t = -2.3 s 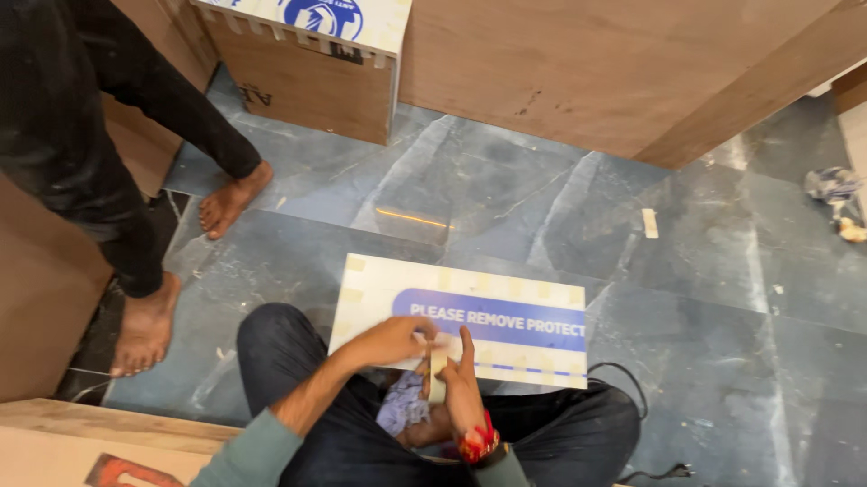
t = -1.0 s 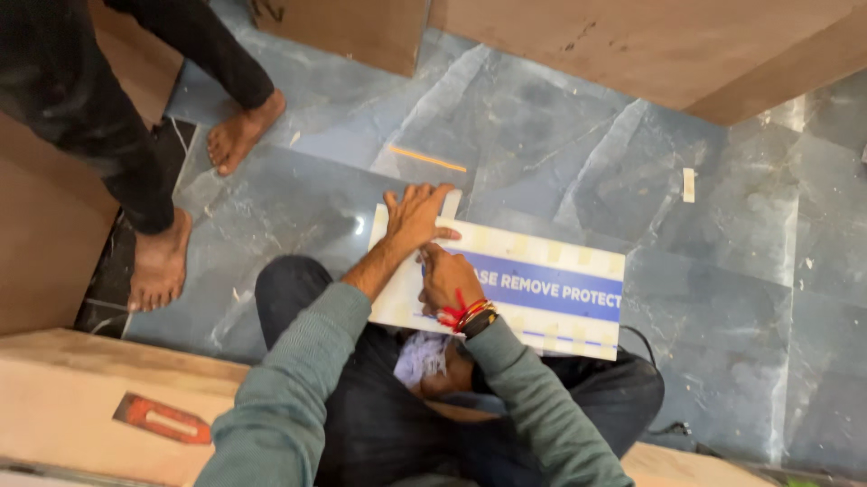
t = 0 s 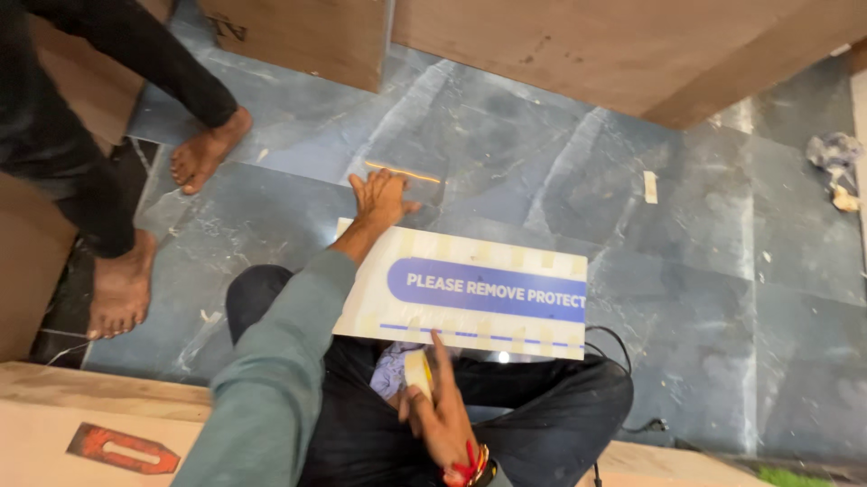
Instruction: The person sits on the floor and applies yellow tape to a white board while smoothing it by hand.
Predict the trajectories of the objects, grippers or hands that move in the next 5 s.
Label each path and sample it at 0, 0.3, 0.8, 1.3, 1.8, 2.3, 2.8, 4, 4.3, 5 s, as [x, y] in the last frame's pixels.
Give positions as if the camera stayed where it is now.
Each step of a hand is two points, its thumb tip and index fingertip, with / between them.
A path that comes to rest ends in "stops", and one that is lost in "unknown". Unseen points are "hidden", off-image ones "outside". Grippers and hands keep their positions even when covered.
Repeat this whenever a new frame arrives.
white board with blue lettering (drawer front): [458, 288] [458, 288] [458, 288] [458, 288] [458, 288] [458, 288] [458, 288] [464, 292] [451, 292] [417, 246]
roll of yellow masking tape: [419, 375] [410, 317] [357, 308] [365, 292] [367, 290] [383, 432] [426, 420] [632, 343] [575, 327] [519, 342]
left hand: [416, 207]/[404, 187] [409, 311]/[402, 290] [383, 221]/[370, 218] [379, 255]/[377, 203] [380, 246]/[370, 195] [384, 244]/[372, 195] [372, 223]/[362, 224] [347, 256]/[309, 237] [340, 242]/[328, 235] [463, 245]/[463, 223]
right hand: [417, 390]/[438, 334] [407, 325]/[424, 279] [359, 270]/[343, 276] [375, 257]/[361, 258] [368, 243]/[369, 262] [387, 412]/[372, 396] [432, 417]/[422, 398] [580, 331]/[631, 296] [551, 325]/[572, 299] [508, 333]/[541, 318]

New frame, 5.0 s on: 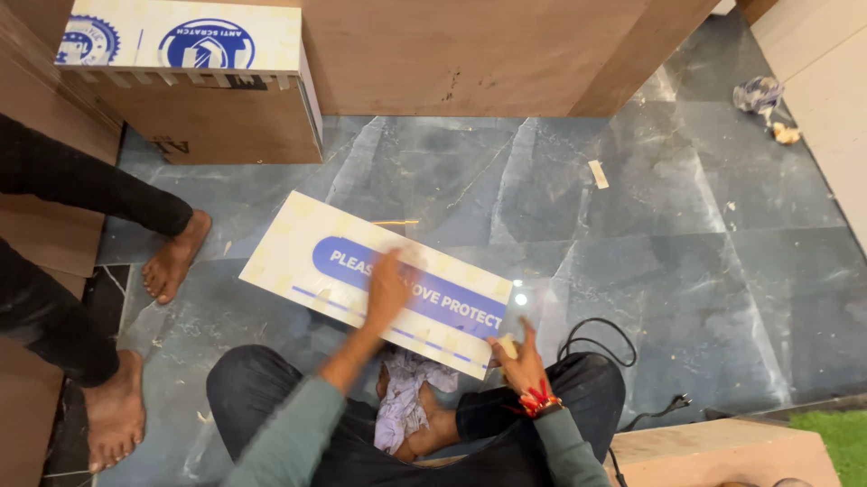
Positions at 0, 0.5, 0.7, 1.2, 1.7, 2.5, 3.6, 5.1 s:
roll of yellow masking tape: [508, 349] [512, 367] [530, 341] [514, 307] [511, 305] [519, 299] [517, 338] [527, 355]
left hand: [424, 270]/[416, 250] [506, 349]/[500, 345] [493, 299]/[481, 303] [488, 270]/[446, 254] [487, 261]/[472, 256] [507, 303]/[508, 273] [499, 301]/[488, 300] [501, 321]/[509, 280]
right hand: [493, 343]/[524, 321] [514, 382]/[524, 329] [520, 335]/[514, 316] [509, 293]/[507, 305] [504, 290]/[503, 303] [511, 303]/[505, 296] [512, 322]/[505, 323] [535, 344]/[528, 334]

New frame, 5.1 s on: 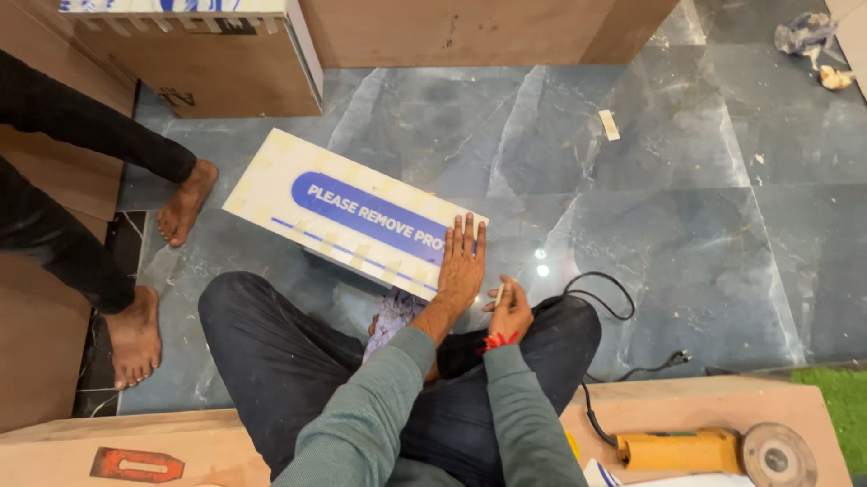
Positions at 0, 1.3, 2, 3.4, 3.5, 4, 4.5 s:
roll of yellow masking tape: [499, 298] [489, 297] [474, 312] hidden hidden [498, 327] [503, 320]
left hand: [475, 263]/[481, 221] [422, 237]/[413, 228] [449, 286]/[442, 284] [471, 290]/[472, 252] [475, 296]/[477, 255] [478, 312]/[500, 276] [471, 315]/[484, 278]
right hand: [507, 287]/[501, 278] [482, 290]/[479, 289] [471, 299]/[469, 293] [467, 307]/[470, 302] [466, 306]/[470, 301] [506, 316]/[503, 302] [503, 309]/[526, 290]

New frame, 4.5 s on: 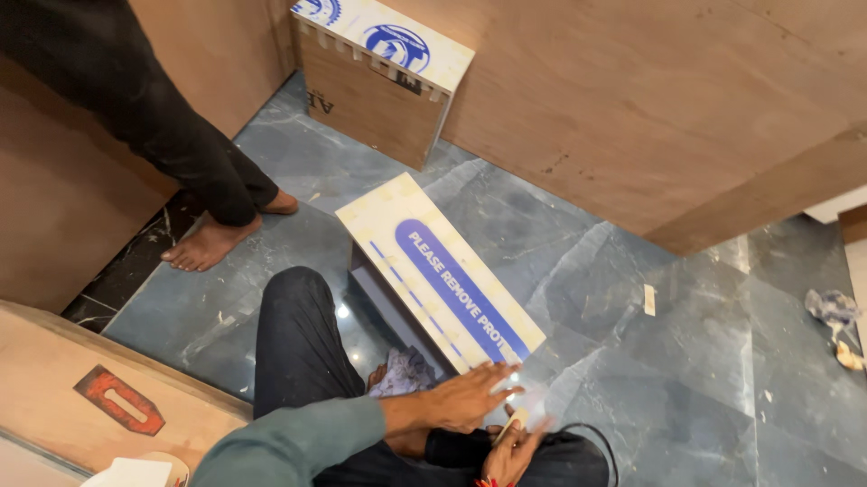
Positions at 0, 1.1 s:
white board with blue lettering (drawer front): [440, 280] [389, 170]
left hand: [485, 411]/[513, 383] [331, 136]/[332, 143]
right hand: [517, 421]/[542, 412] [439, 255]/[466, 238]

